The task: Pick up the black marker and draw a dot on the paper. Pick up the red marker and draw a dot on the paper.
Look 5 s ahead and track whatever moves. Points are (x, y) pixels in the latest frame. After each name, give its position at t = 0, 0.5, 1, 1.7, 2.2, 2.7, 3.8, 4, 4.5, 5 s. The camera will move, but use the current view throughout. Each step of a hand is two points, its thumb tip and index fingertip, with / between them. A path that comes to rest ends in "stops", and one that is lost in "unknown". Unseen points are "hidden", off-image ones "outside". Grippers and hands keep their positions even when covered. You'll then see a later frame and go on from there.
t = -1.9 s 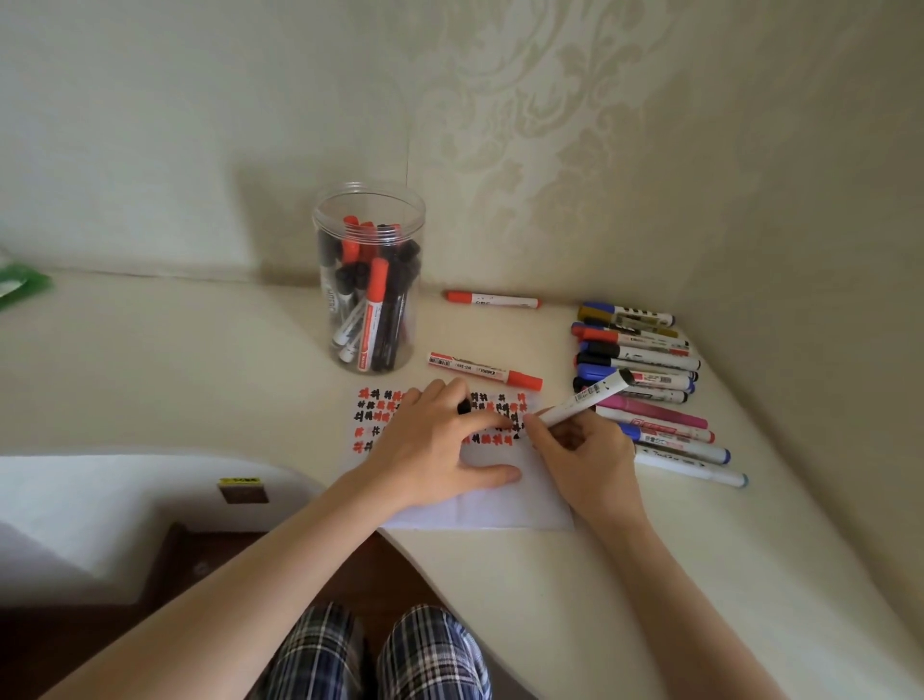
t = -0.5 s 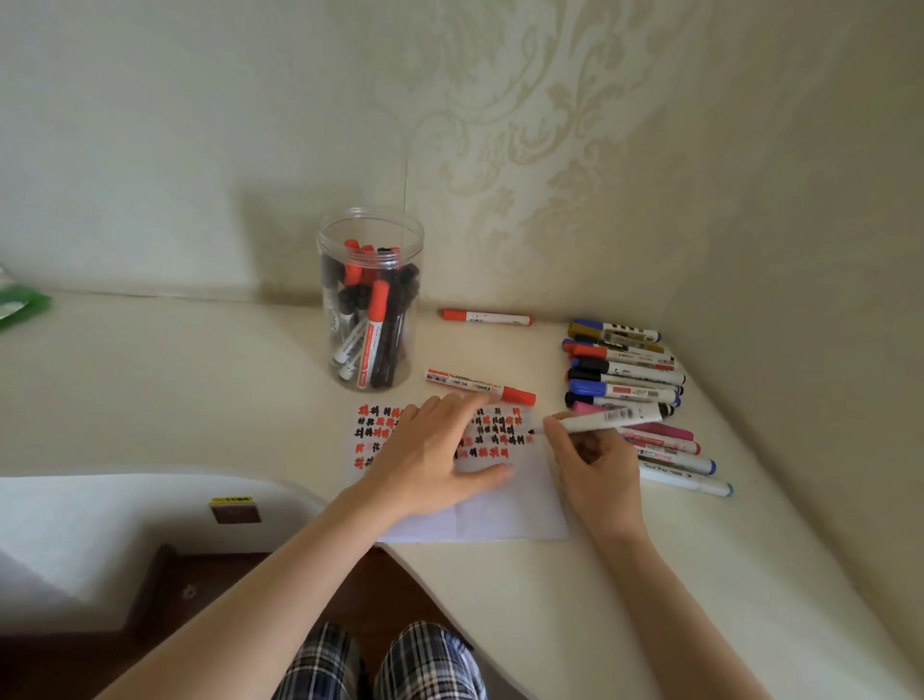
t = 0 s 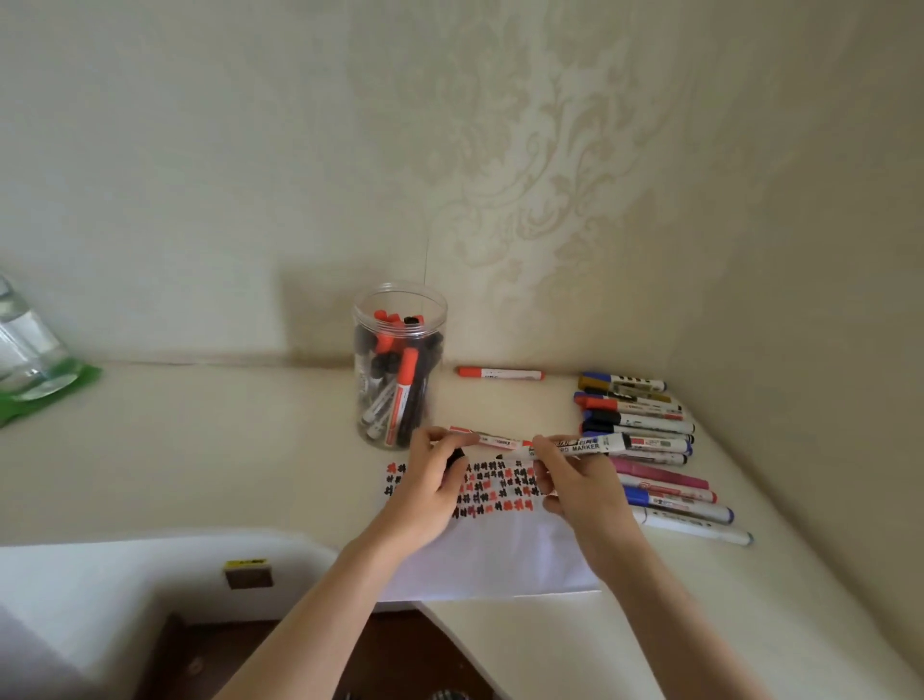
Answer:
black-capped white marker: (580, 447) (531, 445) (515, 446) (521, 450) (649, 515) (668, 538) (705, 560) stops
red marker with red-striped label: (494, 440) (494, 440) (494, 440) (494, 440) (494, 440) (494, 440) (587, 491) (572, 495) (562, 489) (601, 477)
white paper with scribbles: (484, 525) (484, 525) (484, 525) (484, 525) (461, 522) (488, 523) (476, 526) stops
left hand: (463, 459)/(484, 439) (470, 459)/(476, 443) (473, 459)/(472, 444) (483, 459)/(480, 441) (500, 533)/(507, 479) (518, 548)/(519, 501) (505, 552)/(498, 491) (538, 521)/(537, 481) (541, 510)/(540, 523) (528, 516)/(515, 474)
right hand: (535, 439)/(530, 469) (509, 434)/(506, 469) (497, 437)/(493, 461) (538, 434)/(522, 453) (645, 521)/(644, 502) (654, 520)/(653, 493) (569, 497)/(566, 507) (558, 497)/(551, 507) (552, 484)/(556, 523) (587, 475)/(569, 475)

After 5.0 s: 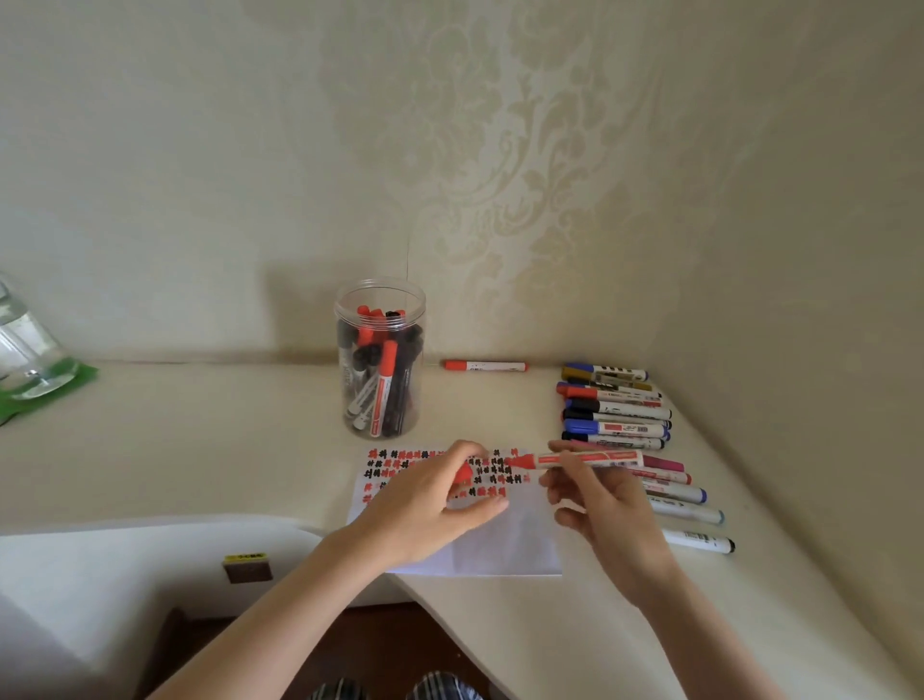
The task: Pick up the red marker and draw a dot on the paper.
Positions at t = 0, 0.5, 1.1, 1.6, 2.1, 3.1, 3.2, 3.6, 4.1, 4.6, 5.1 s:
red marker with red-striped label: (577, 460) (573, 448) (566, 456) (561, 456) (565, 458) (577, 455) (576, 453) (577, 456) (530, 462) (515, 458) (446, 449)
left hand: (503, 497)/(492, 458) (511, 508)/(502, 456) (511, 505)/(501, 455) (511, 505)/(501, 456) (511, 505)/(501, 457) (475, 456)/(471, 430) (460, 445)/(465, 441) (467, 461)/(470, 446) (478, 467)/(476, 463) (474, 477)/(466, 482) (419, 438)/(428, 428)
right hand: (558, 457)/(542, 458) (535, 439)/(527, 466) (530, 453)/(532, 478) (522, 459)/(527, 477) (530, 459)/(532, 478) (540, 448)/(536, 461) (540, 448)/(536, 455) (549, 438)/(530, 450) (513, 445)/(503, 473) (486, 445)/(477, 472) (482, 459)/(480, 466)

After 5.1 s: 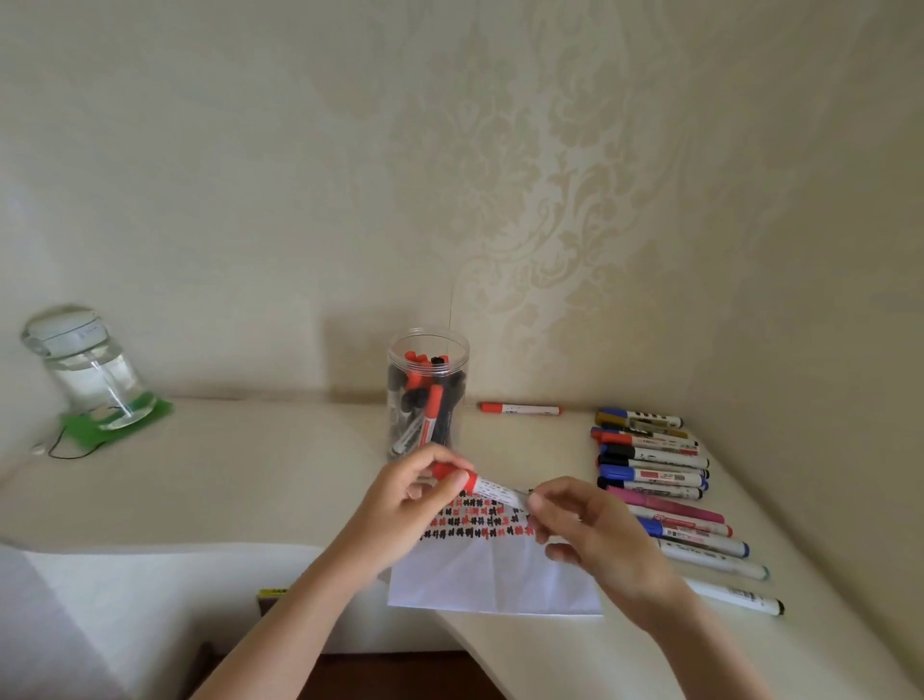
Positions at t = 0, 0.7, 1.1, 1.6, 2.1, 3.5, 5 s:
red marker with red-striped label: (488, 489) (387, 297) (423, 345) hidden hidden hidden hidden
red-capped white marker: (520, 408) (520, 408) (520, 408) (520, 408) (520, 408) (585, 493) (615, 486)
left hand: (466, 478)/(473, 469) (371, 276)/(347, 243) (436, 338)/(426, 316) (436, 339)/(419, 370) (513, 534)/(516, 506) (522, 498)/(508, 446) (556, 550)/(545, 508)
right hand: (526, 501)/(522, 508) (506, 443)/(502, 444) (523, 465)/(514, 469) (522, 472)/(520, 474) (546, 450)/(541, 432) (586, 490)/(591, 499) (575, 489)/(571, 506)

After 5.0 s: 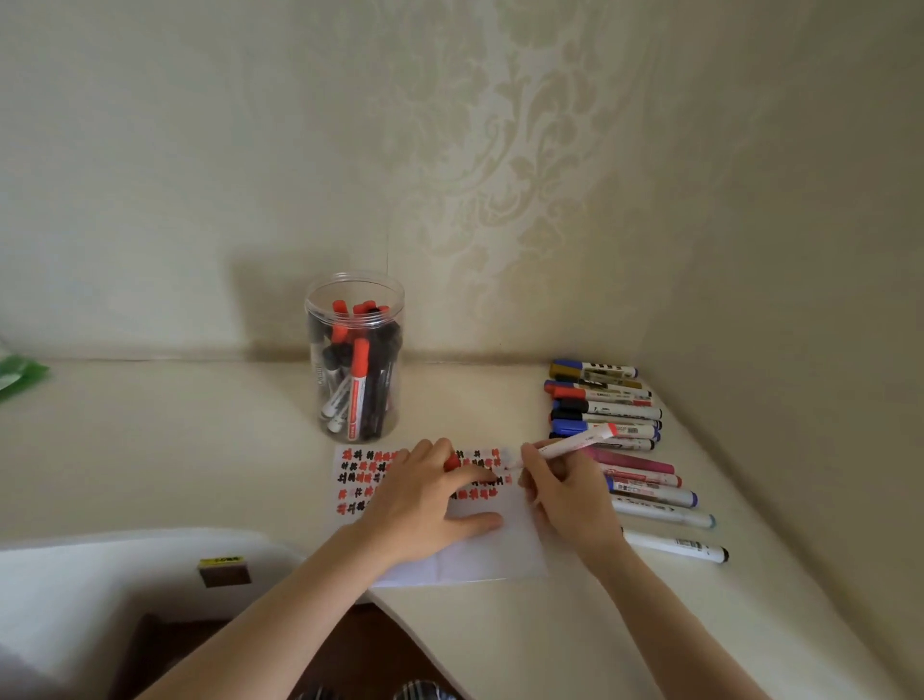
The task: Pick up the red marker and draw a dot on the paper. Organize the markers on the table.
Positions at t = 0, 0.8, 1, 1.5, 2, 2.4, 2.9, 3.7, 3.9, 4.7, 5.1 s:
red-capped white marker: (566, 445) (553, 448) (555, 448) (555, 450) (553, 450) (561, 454) (536, 439) (486, 441) (480, 446) (634, 497) (657, 497)
left hand: (502, 514)/(493, 469) (504, 513)/(491, 468) (502, 513)/(491, 468) (502, 513)/(491, 469) (501, 514)/(490, 469) (440, 448)/(461, 448) (444, 453)/(450, 444) (441, 446)/(451, 443) (438, 447)/(448, 444) (596, 490)/(588, 483) (630, 527)/(633, 469)
right hand: (525, 448)/(520, 467) (513, 466)/(517, 478) (515, 465)/(519, 476) (516, 466)/(520, 477) (514, 470)/(519, 480) (523, 449)/(519, 446) (507, 432)/(503, 443) (486, 428)/(486, 454) (479, 433)/(478, 457) (662, 508)/(662, 493) (684, 558)/(693, 489)

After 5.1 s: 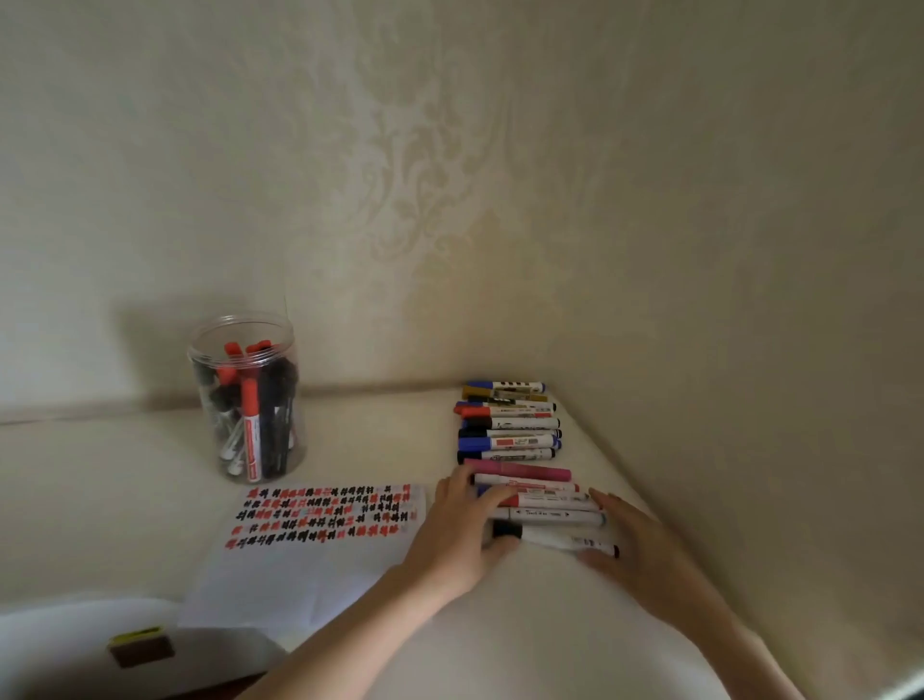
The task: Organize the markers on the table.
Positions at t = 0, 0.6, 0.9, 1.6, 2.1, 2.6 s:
black-capped white marker: (556, 540) (526, 510) (499, 511) stops
red-capped white marker: (546, 501) (525, 494) (525, 492) (535, 493) stops
clear plastic jar of markers: (248, 400) (248, 400) (248, 400) (248, 400) (276, 394) (352, 385)
left hand: (524, 532)/(525, 477) (487, 429)/(459, 417) (499, 410)/(469, 405) (296, 444)/(293, 410) (312, 429)/(245, 376) (350, 499)/(343, 444)
right hand: (579, 555)/(586, 490) (557, 426)/(566, 417) (566, 421)/(553, 424) (451, 444)/(454, 409) (388, 446)/(389, 412) (487, 475)/(482, 451)

